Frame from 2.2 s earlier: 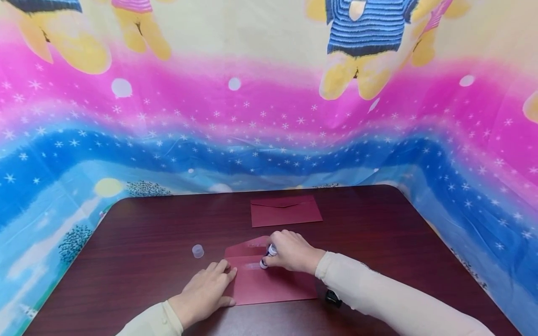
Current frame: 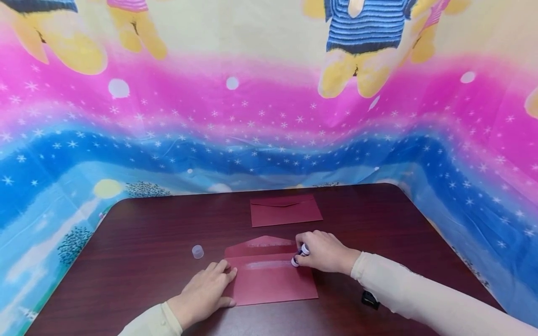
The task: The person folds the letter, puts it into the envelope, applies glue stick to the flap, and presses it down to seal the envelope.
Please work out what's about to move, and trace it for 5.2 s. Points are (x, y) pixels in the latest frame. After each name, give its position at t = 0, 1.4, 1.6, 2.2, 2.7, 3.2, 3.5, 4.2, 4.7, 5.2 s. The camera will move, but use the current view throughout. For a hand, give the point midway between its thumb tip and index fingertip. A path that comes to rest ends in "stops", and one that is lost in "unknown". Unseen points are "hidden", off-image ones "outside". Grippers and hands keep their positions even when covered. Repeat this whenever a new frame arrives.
blue and white glue stick: (300, 256) (271, 253) (261, 255) (248, 258) (247, 255) (254, 254) (262, 252) (276, 250) (288, 249) (297, 253)
right hand: (300, 258) (270, 254) (260, 255) (247, 261) (247, 262) (254, 263) (254, 259) (278, 258) (289, 258) (297, 258)

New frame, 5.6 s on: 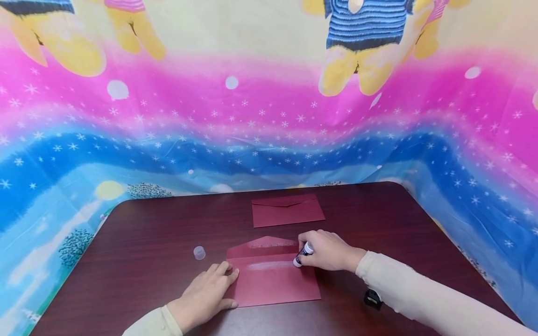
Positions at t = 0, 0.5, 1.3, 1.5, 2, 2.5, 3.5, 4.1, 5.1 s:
blue and white glue stick: (303, 255) (305, 249) (305, 246) (304, 245) (298, 241) (292, 244) (283, 247) (286, 251) (293, 255)
left hand: (240, 290) (240, 290) (240, 284) (242, 281) (258, 263) (288, 253) (284, 242) (286, 248) (293, 252)
right hand: (303, 259) (306, 251) (308, 244) (307, 242) (300, 242) (295, 247) (299, 264) (298, 267) (305, 266)

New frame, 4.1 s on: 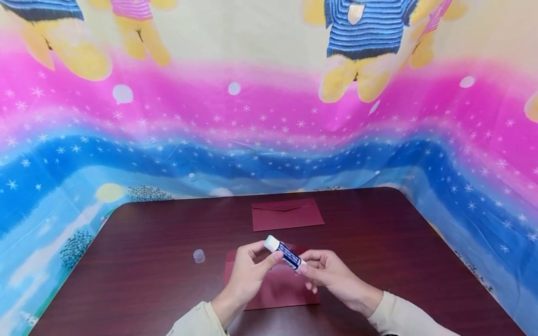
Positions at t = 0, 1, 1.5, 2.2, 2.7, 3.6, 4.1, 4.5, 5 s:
blue and white glue stick: (286, 254) (293, 257) (290, 257) (290, 256) (297, 255) (296, 258) (295, 257) (290, 260) (288, 269)
translucent glue stick cap: (199, 256) (199, 256) (199, 256) (199, 256) (199, 256) (200, 256) (213, 250) (245, 255) (262, 264)
left hand: (287, 250) (294, 254) (293, 253) (292, 255) (253, 246) (206, 256) (216, 248) (248, 254) (264, 262)

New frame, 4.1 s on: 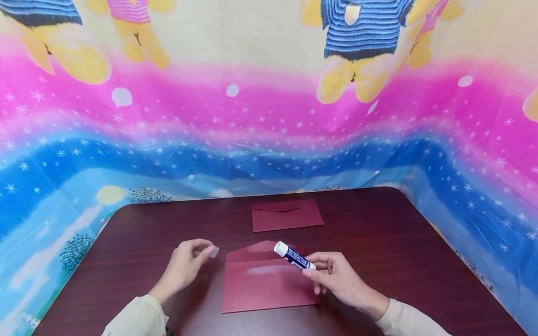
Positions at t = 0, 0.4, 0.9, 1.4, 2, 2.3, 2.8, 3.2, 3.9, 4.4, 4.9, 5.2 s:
blue and white glue stick: (294, 258) (290, 260) (287, 270) (286, 273) (286, 278) (286, 279) (287, 279) (285, 280) (290, 295) (294, 294) (305, 285) (321, 275)
translucent glue stick cap: (213, 251) (244, 256) (260, 265) (261, 270) (265, 276) (266, 277) (268, 278) (265, 279) (276, 283) (280, 280) (292, 270) (308, 259)
left hand: (215, 250) (248, 255) (263, 262) (265, 272) (269, 279) (270, 281) (272, 282) (271, 281) (280, 282) (284, 280) (281, 278) (279, 281)
right hand: (305, 270) (300, 271) (297, 276) (295, 278) (295, 286) (296, 287) (294, 286) (293, 288) (289, 300) (293, 298) (306, 289) (320, 277)

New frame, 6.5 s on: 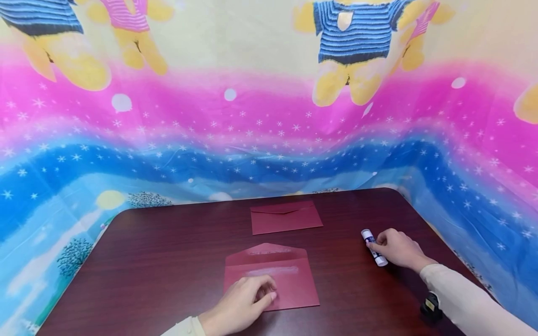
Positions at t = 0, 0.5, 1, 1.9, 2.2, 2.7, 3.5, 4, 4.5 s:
left hand: (280, 296) (281, 299) (282, 301) (280, 300) (279, 300) (267, 284) (248, 267) stops
right hand: (375, 251) (380, 250) (379, 249) (380, 246) (381, 245) (366, 239) (334, 254) (311, 253) (296, 262)

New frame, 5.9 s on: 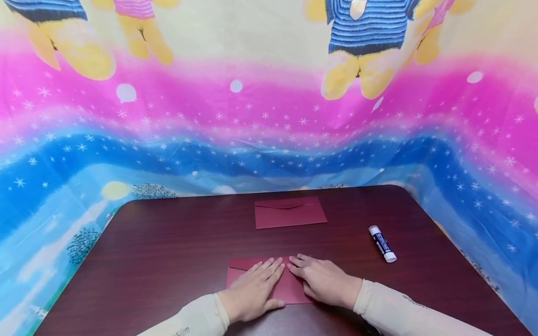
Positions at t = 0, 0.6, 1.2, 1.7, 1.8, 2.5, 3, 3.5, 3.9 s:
left hand: (288, 287) (265, 287) (252, 286) stops
right hand: (298, 276) (297, 275) (288, 280) (262, 286) (265, 285) (303, 276) (302, 277) (302, 275) (301, 285)

